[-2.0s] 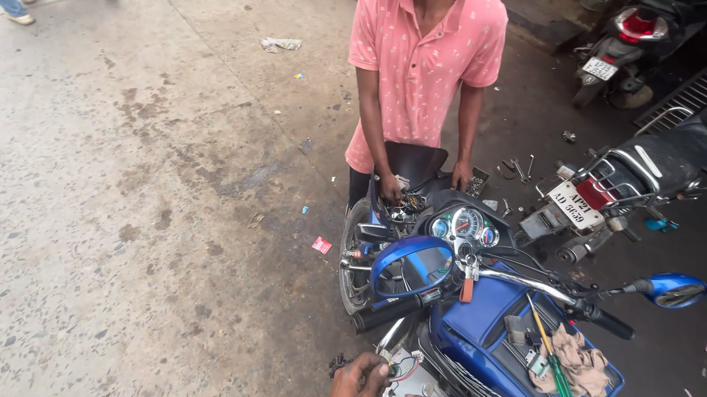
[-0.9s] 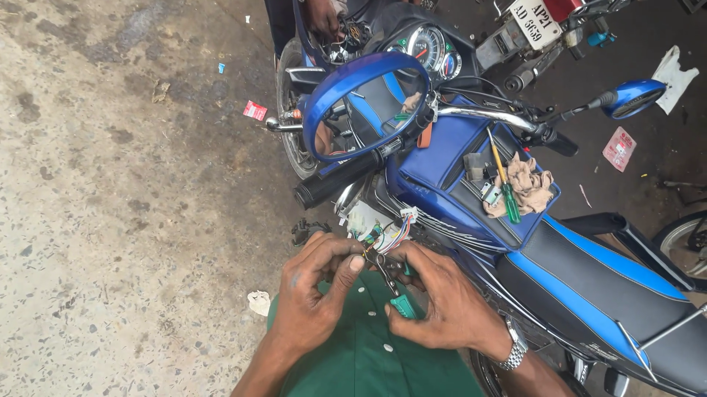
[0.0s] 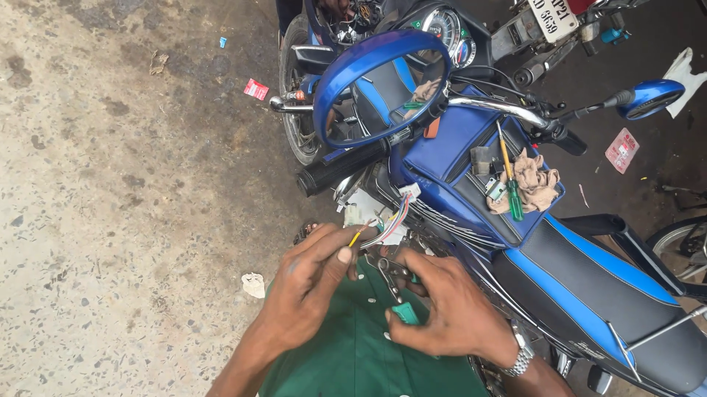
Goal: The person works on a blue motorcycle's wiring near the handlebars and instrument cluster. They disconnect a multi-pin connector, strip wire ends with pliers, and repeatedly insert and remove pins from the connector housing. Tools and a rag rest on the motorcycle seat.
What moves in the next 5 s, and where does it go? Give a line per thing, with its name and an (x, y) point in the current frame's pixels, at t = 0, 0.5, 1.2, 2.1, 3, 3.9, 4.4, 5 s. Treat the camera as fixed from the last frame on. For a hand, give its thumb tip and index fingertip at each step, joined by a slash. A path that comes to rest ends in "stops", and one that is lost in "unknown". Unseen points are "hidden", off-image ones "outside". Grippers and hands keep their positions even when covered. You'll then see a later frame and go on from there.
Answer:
green-handled wire stripper pliers: (398, 294) (400, 286) (403, 290) (417, 304) (405, 297) (411, 298) (414, 290) (410, 299)
multicolored wiring harness with white connector: (389, 221) (389, 220) (397, 234) (402, 255) (381, 237) (394, 251) (395, 256) (400, 244)
left hand: (350, 255)/(366, 230) (363, 260)/(367, 243) (365, 266)/(369, 252) (406, 303)/(378, 289) (394, 295)/(363, 275) (400, 295)/(368, 294) (399, 287)/(354, 290) (408, 297)/(376, 284)
right hand: (395, 318)/(393, 272) (395, 312)/(393, 269) (397, 312)/(387, 271) (414, 327)/(395, 291) (403, 324)/(393, 273) (404, 317)/(382, 271) (403, 325)/(386, 271) (402, 325)/(387, 267)

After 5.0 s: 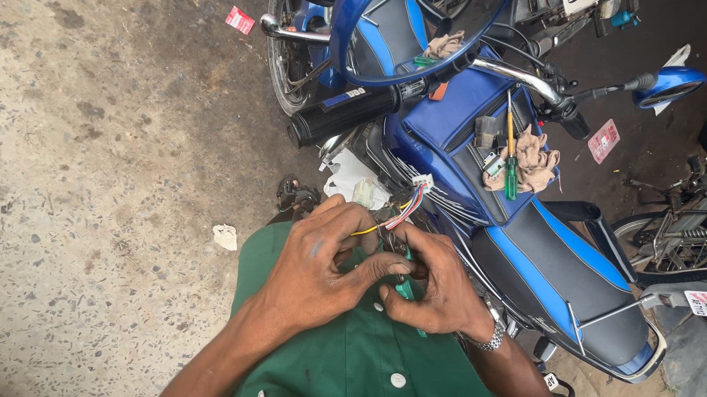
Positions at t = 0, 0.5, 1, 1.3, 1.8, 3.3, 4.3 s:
green-handled wire stripper pliers: (401, 268) (403, 265) (402, 267) (407, 253) (440, 238) (590, 248) (590, 248)
multicolored wiring harness with white connector: (402, 210) (407, 213) (399, 220) (399, 221) (393, 236) (544, 233) (553, 247)
left hand: (405, 268)/(371, 250) (401, 268)/(370, 249) (395, 268)/(353, 264) (392, 245)/(343, 257) (360, 230)/(368, 232) (528, 264)/(527, 250) (533, 262)/(526, 247)
right hand: (391, 294)/(380, 233) (393, 287)/(379, 228) (396, 288)/(379, 244) (392, 284)/(376, 243) (418, 236)/(430, 208) (580, 219)/(588, 210) (572, 250)/(569, 214)

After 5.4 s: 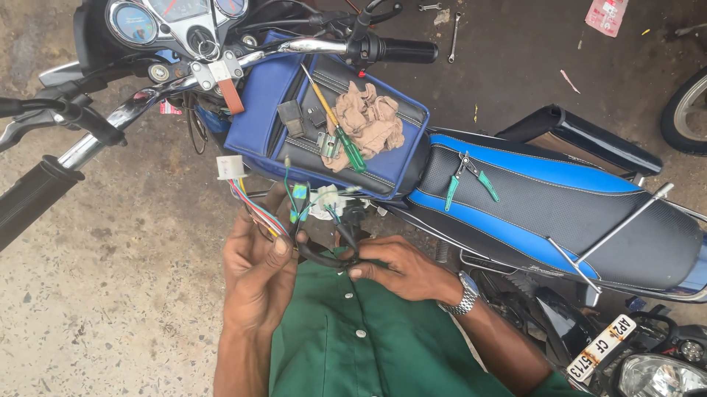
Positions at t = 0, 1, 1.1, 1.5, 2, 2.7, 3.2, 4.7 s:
multicolored wiring harness with white connector: (276, 221) (280, 212) (287, 207) (320, 204) (296, 200) (295, 202) (308, 200) (333, 233)
left hand: (287, 240)/(271, 195) (291, 237)/(287, 205) (299, 237)/(302, 210) (323, 255)/(328, 242) (285, 246)/(294, 215) (281, 231)/(299, 207) (298, 240)/(310, 205) (343, 256)/(338, 207)
right hand: (351, 274)/(343, 261) (346, 256)/(344, 260) (340, 264)/(337, 253) (327, 244)/(305, 198) (297, 239)/(300, 199) (308, 230)/(298, 194) (311, 233)/(315, 158) (358, 214)/(350, 196)

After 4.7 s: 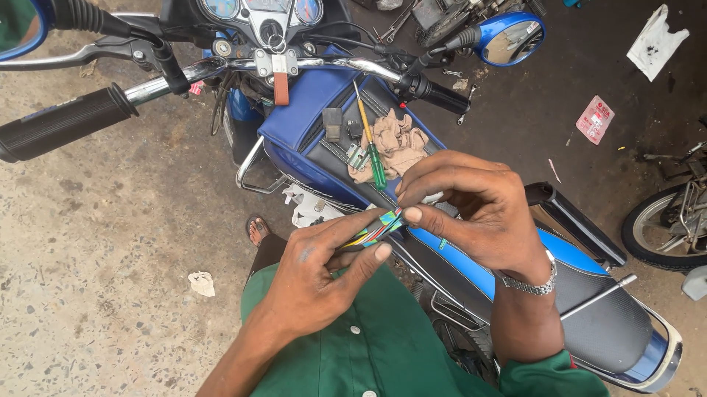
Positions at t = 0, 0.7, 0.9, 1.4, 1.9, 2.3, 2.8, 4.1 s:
multicolored wiring harness with white connector: (381, 227) (387, 223) (382, 222) (394, 228) (362, 247) (377, 274) (383, 292) (368, 350)
left hand: (390, 249)/(387, 207) (370, 238)/(376, 209) (364, 235)/(373, 206) (371, 238)/(375, 214) (349, 249)/(356, 241) (366, 266)/(377, 269) (364, 300)/(376, 270) (351, 356)/(357, 329)
right hand: (408, 217)/(406, 199) (402, 241)/(406, 216) (395, 234)/(400, 213) (388, 241)/(392, 211) (375, 258)/(376, 235) (398, 275)/(396, 263) (391, 294)/(399, 273) (373, 357)/(408, 310)

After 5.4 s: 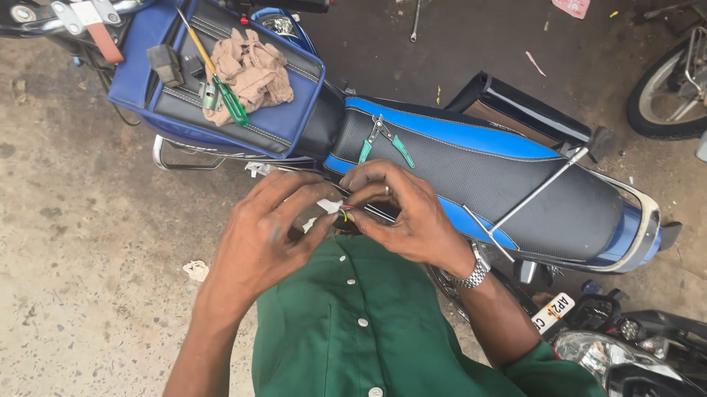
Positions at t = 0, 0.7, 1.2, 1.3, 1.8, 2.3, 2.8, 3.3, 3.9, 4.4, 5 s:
green-handled wire stripper pliers: (382, 138) (382, 138) (382, 138) (382, 138) (375, 138) (340, 225) (348, 224) (354, 222) (363, 223) (375, 236) (397, 198)
multicolored wiring harness with white connector: (337, 210) (314, 214) (302, 204) (300, 204) (289, 206) (281, 213) (289, 219) (296, 220) (312, 221) (311, 219) (303, 205)
left hand: (329, 217)/(333, 192) (286, 213)/(295, 217) (318, 209)/(311, 200) (315, 211)/(309, 200) (307, 210)/(302, 200) (300, 211)/(294, 203) (308, 216)/(301, 207) (316, 219)/(310, 211) (324, 221)/(323, 208) (349, 234)/(324, 228) (338, 208)/(307, 238)
right hand: (354, 217)/(352, 185) (335, 224)/(324, 208) (352, 174)/(358, 157) (361, 152)/(405, 121) (363, 158)/(396, 119) (342, 240)/(330, 200) (349, 239)/(329, 200) (359, 237)/(338, 200) (371, 241)/(343, 202) (377, 258)/(350, 225) (382, 221)/(377, 192)

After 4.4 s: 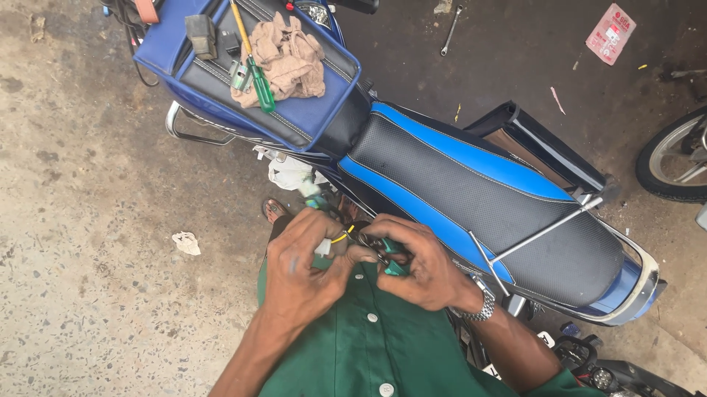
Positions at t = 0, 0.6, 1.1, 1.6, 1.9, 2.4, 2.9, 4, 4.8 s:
green-handled wire stripper pliers: (386, 255) (414, 221) (432, 161) (428, 168) stops
multicolored wiring harness with white connector: (327, 228) (321, 212) (304, 212) (307, 220) (298, 229) (280, 246) (244, 266) (155, 260) (120, 279)
left hand: (362, 249)/(338, 239) (356, 221)/(319, 246) (344, 213)/(328, 225) (300, 251)/(265, 263) (263, 255)/(268, 267) (260, 290)/(247, 298) (192, 283)/(192, 299) (70, 239)/(92, 271) (37, 215)/(70, 257)
right hand: (383, 277)/(362, 239) (395, 241)/(395, 210) (414, 169)/(435, 146) (348, 196)/(343, 184) (310, 245)/(310, 211) (284, 278)/(273, 268) (261, 261)/(255, 248) (178, 260)/(158, 228) (130, 289)/(136, 257)

